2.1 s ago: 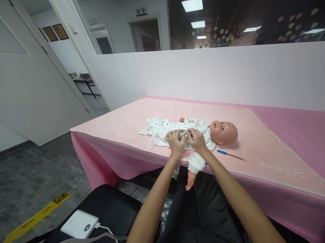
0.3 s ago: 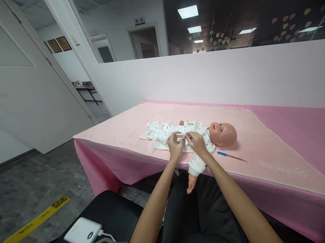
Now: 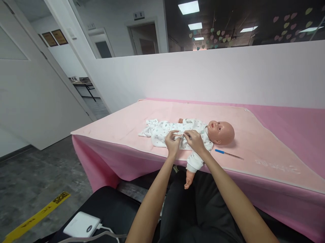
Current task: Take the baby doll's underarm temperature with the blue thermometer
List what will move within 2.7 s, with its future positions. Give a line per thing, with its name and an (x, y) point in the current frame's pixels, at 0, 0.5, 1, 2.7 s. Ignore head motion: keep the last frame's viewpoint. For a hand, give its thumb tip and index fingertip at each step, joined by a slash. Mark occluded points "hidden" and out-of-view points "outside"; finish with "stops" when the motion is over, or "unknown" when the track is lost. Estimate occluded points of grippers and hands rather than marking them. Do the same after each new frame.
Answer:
left hand: (179, 138)/(179, 132) (178, 140)/(184, 133) (180, 138)/(180, 128) (184, 135)/(185, 134)

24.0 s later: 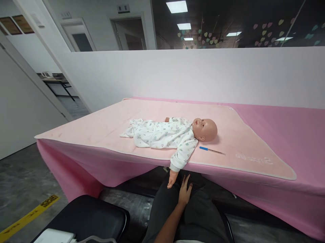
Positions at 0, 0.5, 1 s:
right hand: (202, 122)/(207, 119) (208, 131)/(208, 128) (206, 130)/(205, 122)

